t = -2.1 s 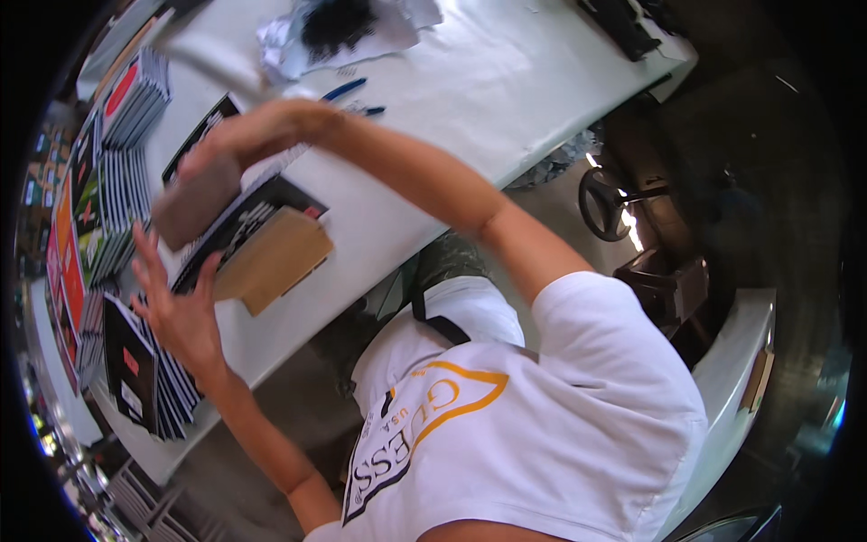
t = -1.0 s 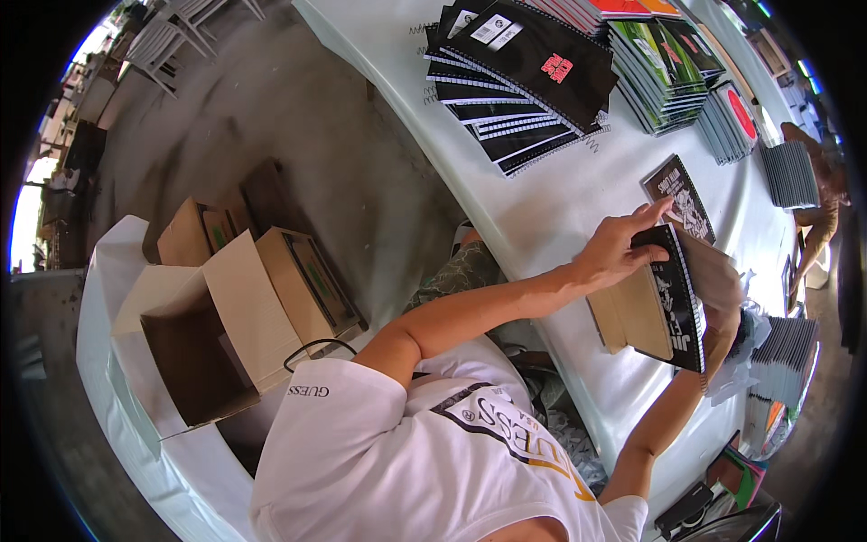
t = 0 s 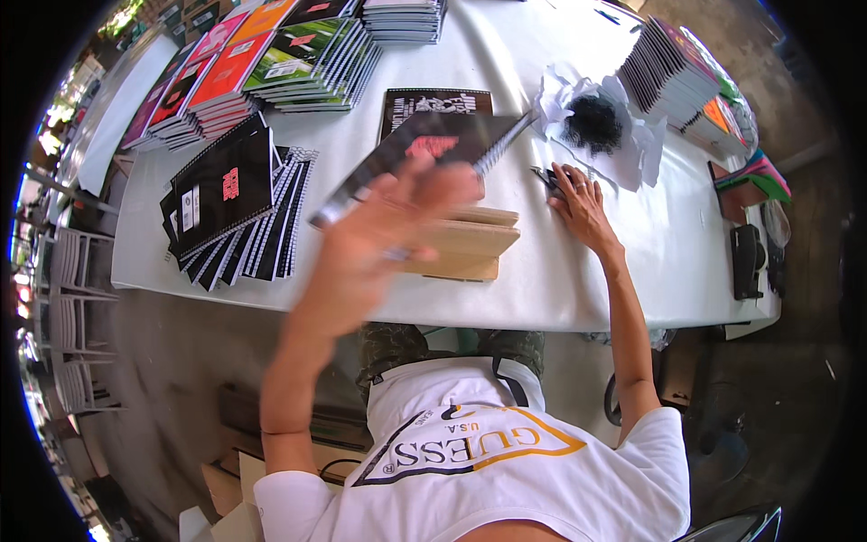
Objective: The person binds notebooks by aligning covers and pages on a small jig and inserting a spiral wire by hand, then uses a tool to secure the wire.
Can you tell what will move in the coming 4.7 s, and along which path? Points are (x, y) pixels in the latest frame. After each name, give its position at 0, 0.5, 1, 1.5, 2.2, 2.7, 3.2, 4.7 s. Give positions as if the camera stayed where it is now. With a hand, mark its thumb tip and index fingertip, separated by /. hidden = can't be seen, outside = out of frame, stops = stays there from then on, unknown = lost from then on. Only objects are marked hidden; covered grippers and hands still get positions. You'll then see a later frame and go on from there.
black spiral notebook: (420, 160) (416, 192) (419, 190) (384, 159) (217, 123) (238, 54) (218, 170) (223, 181)
black spiral notebook: (436, 108) (436, 108) (436, 108) (436, 108) (436, 108) (436, 108) (436, 108) (435, 132)
blue-handled cutting pliers: (549, 180) (510, 267) (498, 260) (536, 183) (560, 189) stops
left hand: (439, 256)/(448, 184) (449, 241)/(474, 191) (438, 236)/(466, 178) (333, 150)/(324, 92) (108, 134)/(150, 86) (257, 153)/(181, 82) (179, 192)/(174, 197) (377, 144)/(369, 120)
right hand: (554, 197)/(556, 170) (496, 287)/(496, 250) (495, 278)/(489, 239) (543, 186)/(529, 168) (273, 105)/(270, 100) (224, 61)/(242, 62) (425, 60)/(431, 49) (496, 168)/(502, 151)

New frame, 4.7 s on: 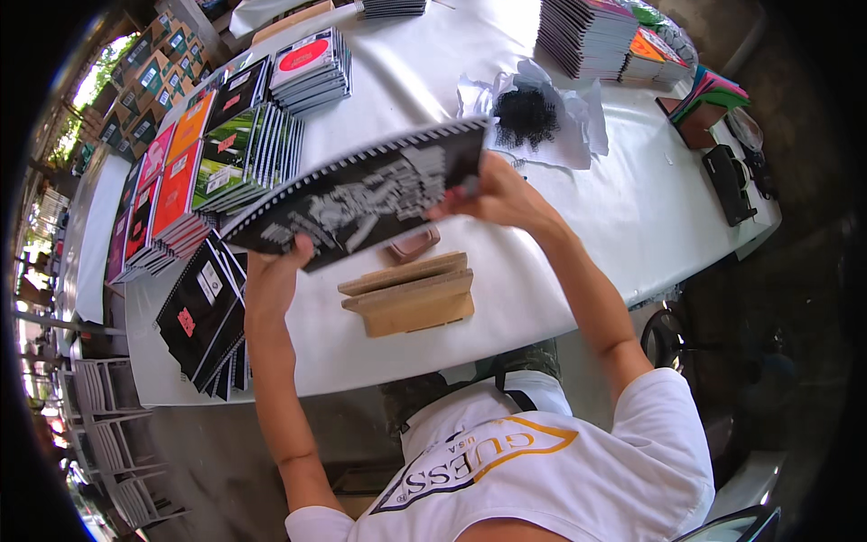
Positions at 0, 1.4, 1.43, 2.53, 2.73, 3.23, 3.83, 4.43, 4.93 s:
black spiral notebook: (363, 196) (407, 264) (421, 262) (423, 272) (420, 276) (416, 276) (408, 282) (406, 284) (415, 277)
brown rubbing block: (413, 244) (413, 244) (413, 244) (413, 244) (413, 244) (413, 244) (413, 244) (414, 213) (490, 237)
spiral binding wire: hidden (384, 83) (423, 120) (593, 233) (585, 231) (548, 247) (540, 257) (559, 277) (535, 249)
left hand: (313, 234)/(300, 210) (345, 269)/(280, 218) (380, 266)/(315, 207) (479, 253)/(479, 203) (478, 253)/(481, 204) (481, 260)/(482, 209) (508, 271)/(502, 219) (501, 279)/(490, 217) (492, 266)/(450, 176)
right hand: (430, 213)/(432, 190) (404, 90)/(393, 89) (420, 110)/(409, 105) (542, 240)/(541, 223) (538, 232)/(536, 220) (519, 252)/(500, 242) (518, 258)/(510, 245) (435, 232)/(416, 215) (513, 238)/(479, 226)

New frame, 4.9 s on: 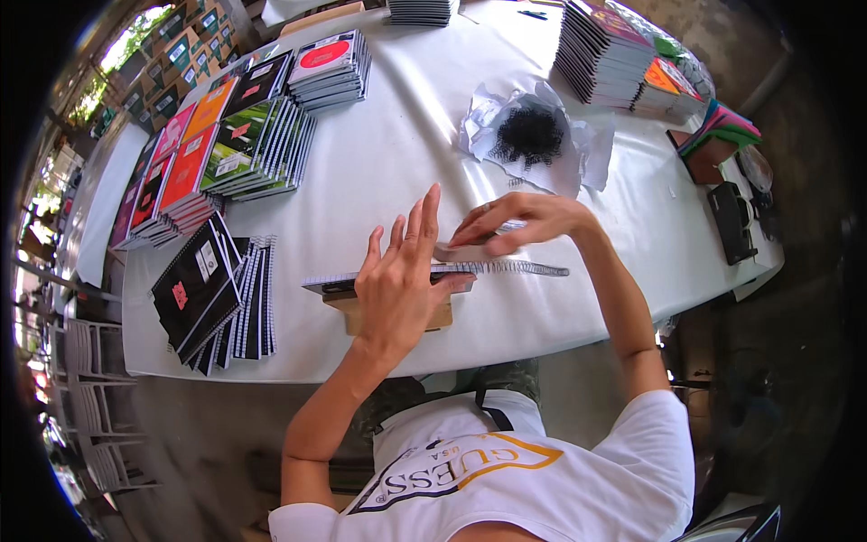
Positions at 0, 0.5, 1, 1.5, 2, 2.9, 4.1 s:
brown rubbing block: (467, 251) (449, 244) (459, 240) (438, 249) (441, 225) (441, 225) (441, 251)
spiral binding wire: (512, 267) (509, 252) (500, 254) (511, 260) (510, 274) (535, 259) (504, 265)
left hand: (468, 279)/(431, 190) (447, 282)/(404, 199) (441, 277)/(403, 198) (433, 277)/(412, 213) (416, 279)/(422, 234) (419, 286)/(417, 240) (433, 281)/(397, 204)
right hand: (490, 254)/(461, 240) (480, 240)/(451, 234) (482, 243)/(454, 235) (460, 238)/(450, 233) (451, 277)/(448, 264) (451, 283)/(444, 263) (487, 259)/(444, 245)

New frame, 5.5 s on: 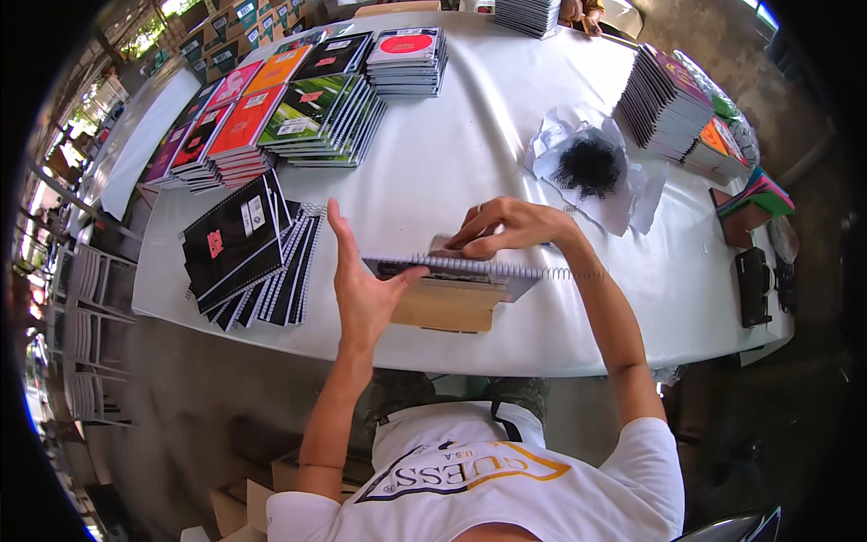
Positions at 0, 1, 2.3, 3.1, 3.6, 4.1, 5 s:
black spiral notebook: (452, 276) (456, 275) (429, 253) (373, 240) (208, 203) (230, 161) (252, 184)
brown rubbing block: (458, 248) (443, 237) (636, 282) stops
blue-handled cutting pliers: hidden hidden (503, 337) (373, 325) (381, 249) stops
brown cardboard jig: (442, 306) (442, 306) (442, 306) (442, 306) (445, 240) stops
spiral binding wire: (504, 268) (465, 262) (484, 273) (379, 224) (178, 181) hidden hidden
left hand: (426, 270)/(340, 201) (398, 264)/(363, 212) (467, 312)/(467, 266) (313, 257)/(297, 207) (130, 242)/(134, 193) (138, 216)/(168, 195) (180, 180)/(188, 171)
right hand: (484, 247)/(462, 240) (458, 237)/(460, 230) (499, 351)/(508, 319) (385, 340)/(389, 310) (280, 223)/(291, 155) (193, 213)/(185, 198) (242, 155)/(267, 150)

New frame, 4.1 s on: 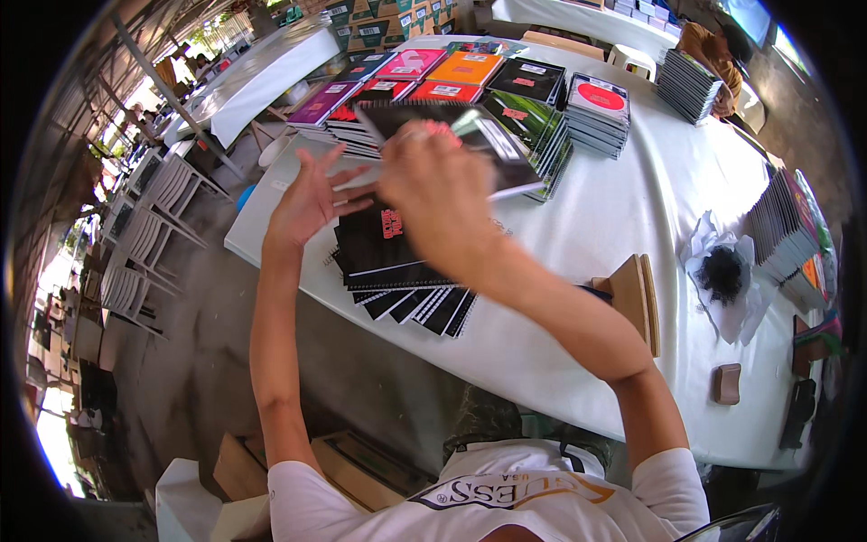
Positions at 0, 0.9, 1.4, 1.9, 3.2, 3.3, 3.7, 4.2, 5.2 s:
black spiral notebook: (454, 146) (462, 179) (415, 259) (441, 244) (410, 280) (393, 294) (385, 294) (389, 292) (380, 290)
stack of black spiral notebooks: (406, 267) (406, 267) (417, 250) (431, 256) (419, 288) (401, 300) (393, 305) (397, 308) (388, 298)
left hand: (307, 152)/(339, 144) (358, 135)/(363, 129) (419, 166)/(403, 200) (379, 203)/(379, 231) (354, 281)/(391, 270) (332, 307)/(368, 288) (310, 266)/(340, 267) (373, 199)/(377, 210) (312, 276)/(335, 279)
right hand: (410, 184)/(406, 164) (490, 151)/(509, 157) (440, 308)/(435, 315) (488, 209)/(502, 220) (455, 229)/(455, 248) (430, 243)/(443, 256) (424, 243)/(440, 243) (423, 429)/(413, 421) (464, 265)/(456, 258)

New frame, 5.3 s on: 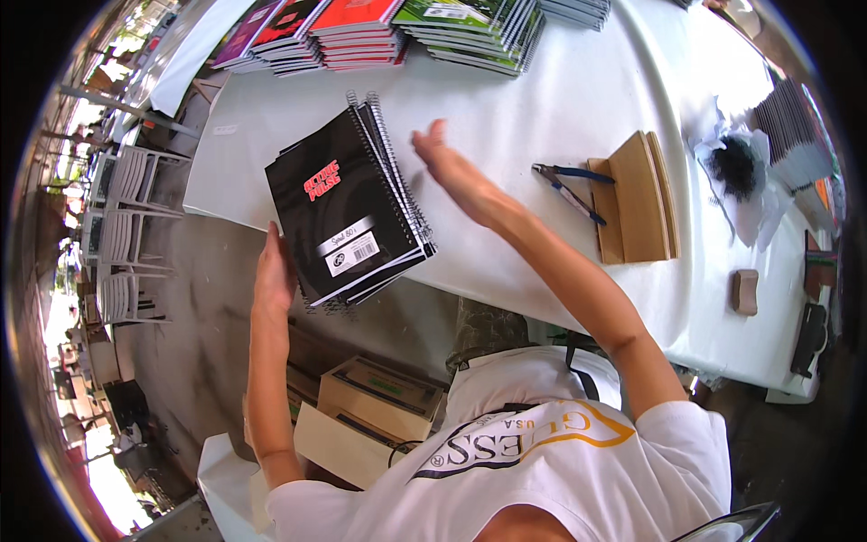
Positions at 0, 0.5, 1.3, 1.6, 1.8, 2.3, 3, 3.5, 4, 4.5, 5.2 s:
black spiral notebook: (341, 206) (422, 200) (440, 170) (422, 169) (415, 175) (479, 184) stops
blue-handled cutting pliers: (566, 184) (566, 184) (545, 175) (549, 201) (553, 226) (568, 200) (497, 206) (496, 212) (501, 218) (506, 215) (517, 213)
stack of black spiral notebooks: (351, 213) (430, 209) (455, 196) (441, 192) (438, 198) (447, 204) stops
left hand: (265, 220)/(293, 220) (370, 148)/(388, 162) (477, 130)/(473, 69) (480, 163)/(476, 138) (470, 178)/(466, 154) (497, 154)/(530, 121) (498, 144)/(533, 124) (491, 150)/(529, 129) (487, 152)/(532, 133) (491, 156)/(535, 142) (505, 172)/(542, 163)
right hand: (427, 134)/(404, 149) (469, 233)/(488, 210) (567, 199)/(564, 175) (549, 212)/(552, 189) (555, 264)/(561, 220) (561, 205)/(538, 214) (527, 166)/(473, 222) (521, 176)/(472, 231) (523, 182)/(484, 239) (531, 182)/(491, 236) (535, 183)/(503, 234)

